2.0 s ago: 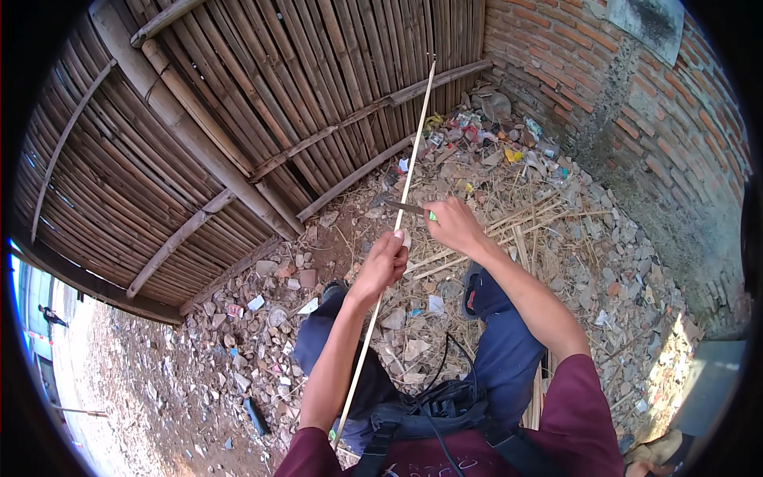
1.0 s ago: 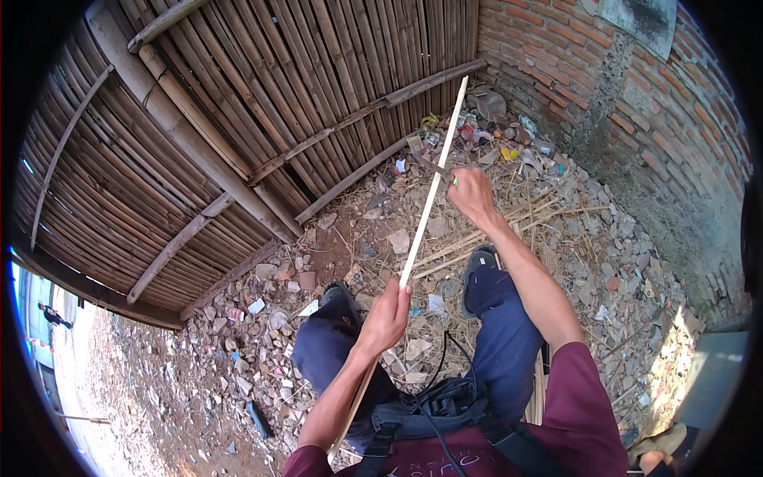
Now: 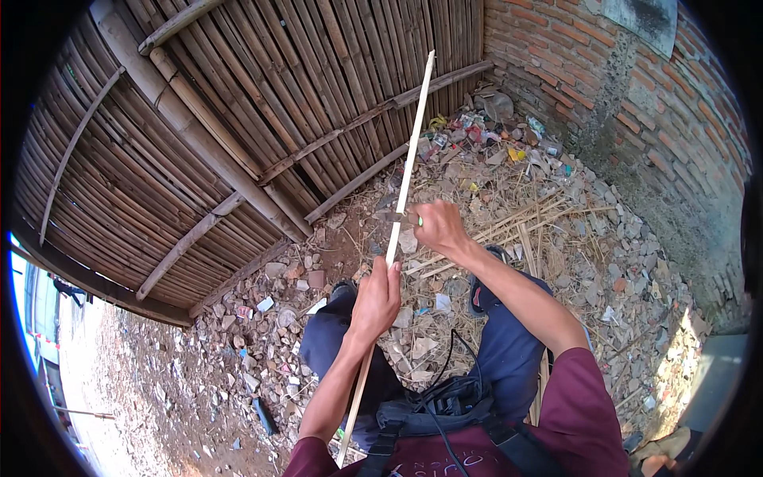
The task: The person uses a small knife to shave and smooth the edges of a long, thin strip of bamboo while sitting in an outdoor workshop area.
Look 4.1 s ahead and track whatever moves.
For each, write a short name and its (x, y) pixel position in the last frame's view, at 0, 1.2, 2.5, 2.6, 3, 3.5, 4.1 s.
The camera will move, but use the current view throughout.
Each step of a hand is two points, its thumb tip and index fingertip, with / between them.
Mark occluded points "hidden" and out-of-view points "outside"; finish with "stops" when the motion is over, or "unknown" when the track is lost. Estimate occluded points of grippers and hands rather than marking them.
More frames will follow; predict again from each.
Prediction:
long thin bamboo strip: (392, 248) (379, 285) (406, 219) (404, 219) (413, 247) (410, 243) (409, 255)
small green-handled knife: (410, 218) (490, 163) (412, 234) (412, 234) (440, 180) (430, 207) (446, 172)
left hand: (397, 266)/(388, 276) (375, 348)/(362, 355) (398, 274)/(393, 284) (397, 276)/(390, 284) (403, 303)/(394, 312) (399, 303)/(389, 312) (394, 329)/(384, 337)
right hand: (415, 218)/(417, 221) (483, 165)/(482, 176) (414, 224)/(413, 225) (413, 225)/(413, 227) (442, 174)/(442, 187) (428, 194)/(427, 202) (445, 167)/(445, 179)

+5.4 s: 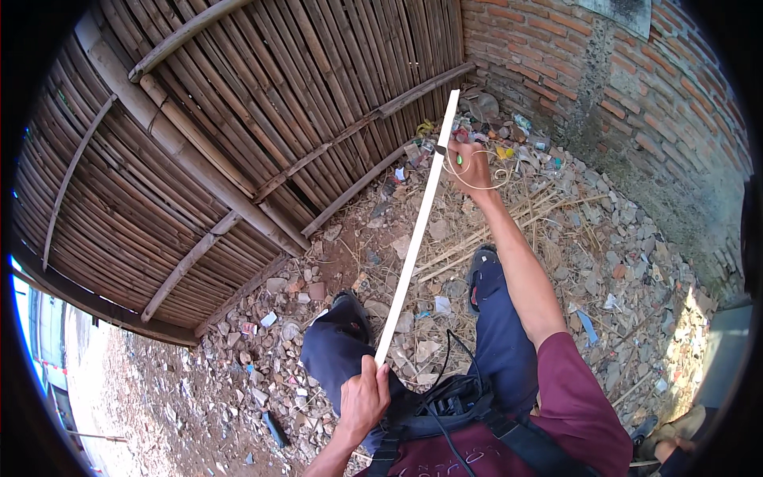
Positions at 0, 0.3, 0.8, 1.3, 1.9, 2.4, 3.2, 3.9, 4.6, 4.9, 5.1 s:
long thin bamboo strip: (403, 284) (405, 282) (396, 294) (399, 300) (365, 303) (386, 283) (390, 273) (383, 254) (361, 249) (363, 243) (366, 240)
small green-handled knife: (451, 155) (456, 142) (450, 154) (445, 160) (496, 165) (465, 140) (462, 155) (394, 205) (377, 237) (374, 243) (375, 248)
left hand: (385, 366)/(374, 373) (388, 364)/(377, 370) (382, 365)/(372, 373) (383, 372)/(372, 378) (358, 370)/(350, 377) (374, 354)/(363, 361) (374, 336)/(370, 344) (364, 310)/(396, 331) (370, 295)/(378, 299) (369, 287)/(374, 294) (369, 285)/(381, 295)
right hand: (447, 148)/(445, 149) (457, 148)/(455, 149) (450, 159)/(453, 165) (440, 156)/(450, 163) (492, 171)/(486, 175) (446, 141)/(433, 143) (450, 152)/(431, 152) (401, 210)/(396, 214) (389, 235)/(381, 231) (383, 236)/(382, 234) (380, 239)/(381, 237)

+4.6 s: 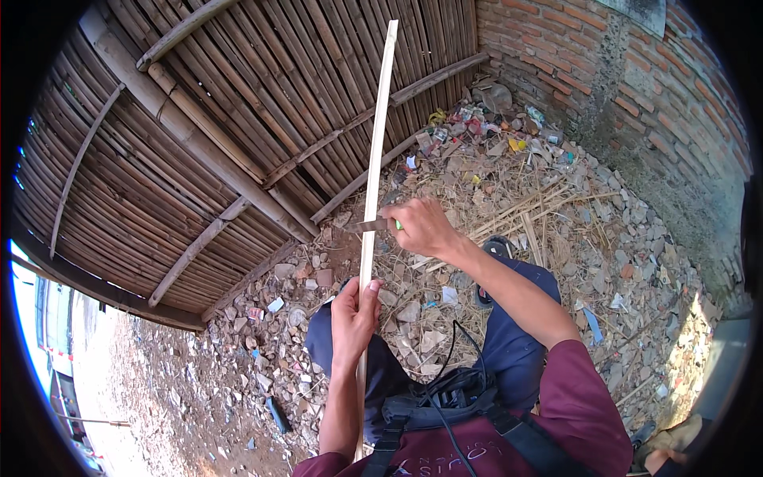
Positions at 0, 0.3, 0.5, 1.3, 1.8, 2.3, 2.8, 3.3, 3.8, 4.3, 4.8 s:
long thin bamboo strip: (368, 236) (370, 230) (374, 227) (401, 240) (373, 221) (391, 231) (380, 237) (363, 233) (359, 237) (371, 247) (394, 254)
small green-handled knife: (385, 224) (382, 231) (383, 235) (422, 173) (382, 233) (412, 174) (390, 217) (376, 231) (377, 219) (402, 187) (421, 164)
left hand: (376, 282)/(384, 287) (375, 275)/(380, 282) (375, 272)/(387, 283) (394, 299)/(395, 320) (375, 275)/(377, 298) (386, 294)/(389, 317) (379, 297)/(383, 319) (367, 291)/(369, 314) (363, 294)/(364, 318) (371, 313)/(374, 330) (386, 323)/(385, 341)
right hand: (397, 223)/(390, 219) (391, 223)/(390, 222) (388, 227)/(389, 225) (419, 170)/(414, 176) (381, 224)/(385, 227) (404, 176)/(404, 188) (389, 207)/(388, 212) (382, 221)/(387, 226) (387, 205)/(394, 213) (402, 186)/(405, 197) (426, 154)/(424, 163)

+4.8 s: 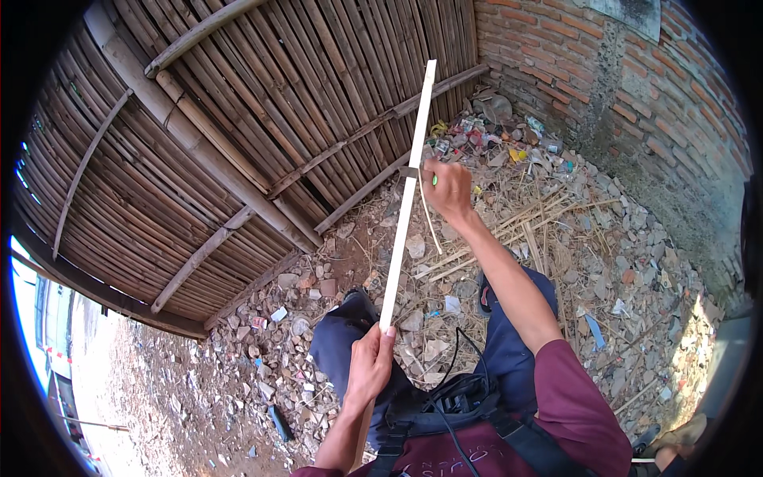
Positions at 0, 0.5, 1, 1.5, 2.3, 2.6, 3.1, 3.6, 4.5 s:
long thin bamboo strip: (397, 262) (397, 291) (409, 296) (401, 313) (369, 260) (398, 241) (417, 240) (408, 246) (378, 253)
small green-handled knife: (422, 175) (444, 161) (453, 154) (500, 168) (443, 167) (444, 189) (465, 186) (456, 207) (390, 263)
left hand: (390, 329)/(389, 347) (385, 359)/(382, 374) (392, 370)/(390, 385) (377, 391)/(375, 409) (360, 306)/(364, 326) (377, 306)/(373, 330) (386, 295)/(385, 319) (391, 289)/(391, 321) (372, 295)/(373, 312)
right hand: (427, 166)/(425, 174) (437, 175)/(442, 184) (452, 150)/(460, 160) (493, 165)/(497, 170) (428, 170)/(410, 177) (415, 206)/(401, 205) (432, 204)/(437, 203) (421, 214)/(426, 202) (396, 272)/(398, 254)

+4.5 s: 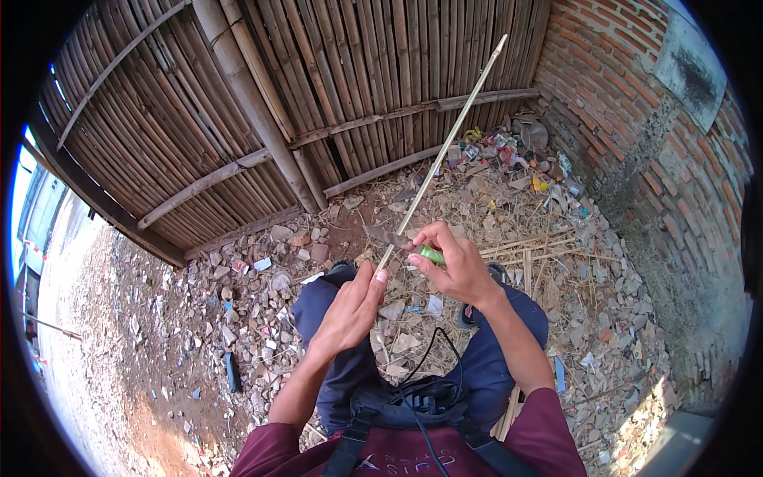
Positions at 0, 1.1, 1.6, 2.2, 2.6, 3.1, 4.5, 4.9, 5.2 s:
long thin bamboo strip: (399, 233) (421, 238) (416, 240) (420, 257) (432, 264) (422, 281) (383, 277) (400, 276) (402, 276)
small green-handled knife: (409, 246) (425, 252) (429, 246) (468, 202) (474, 208) (504, 175) (537, 201) (514, 172) (520, 173)
left hand: (381, 272)/(375, 289) (405, 285)/(394, 287) (398, 287)/(386, 293) (398, 308)/(386, 312) (408, 316)/(394, 318) (391, 336)/(379, 338) (350, 330)/(346, 347) (352, 331)/(346, 353) (346, 331)/(347, 359)
right hand: (413, 257)/(420, 239) (433, 241)/(438, 238) (436, 232)/(441, 228) (478, 201)/(476, 199) (479, 192)/(480, 198) (504, 175)/(504, 177) (525, 205)/(514, 201) (494, 168)/(482, 170) (498, 168)/(489, 170)

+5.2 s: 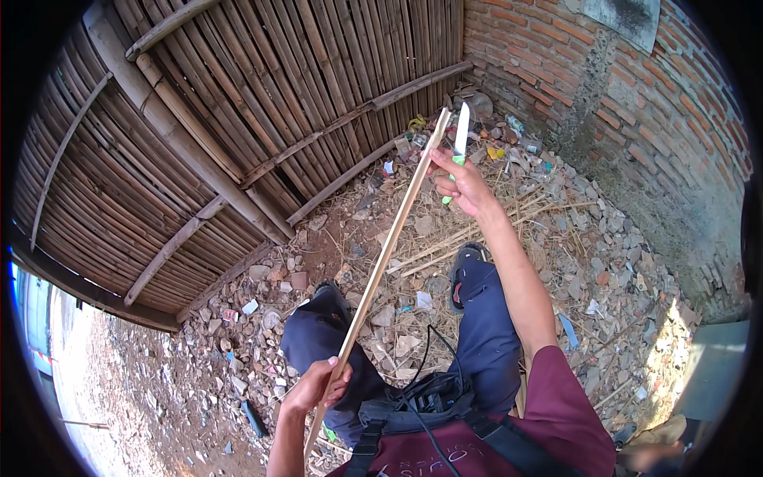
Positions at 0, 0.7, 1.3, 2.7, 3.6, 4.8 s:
long thin bamboo strip: (372, 286) (364, 267) (381, 260) (395, 281) (380, 284) (377, 283)
small green-handled knife: (459, 151) (407, 194) (408, 199) (444, 154) (468, 148) (428, 179)
left hand: (334, 354)/(343, 380) (349, 321)/(360, 335) (362, 328)/(367, 340) (365, 360)/(369, 374) (343, 364)/(347, 382) (399, 228)/(398, 257)
right hand: (435, 153)/(427, 158) (414, 200)/(406, 197) (417, 195)/(411, 195) (448, 150)/(446, 149) (446, 150)/(437, 157) (433, 176)/(430, 178)

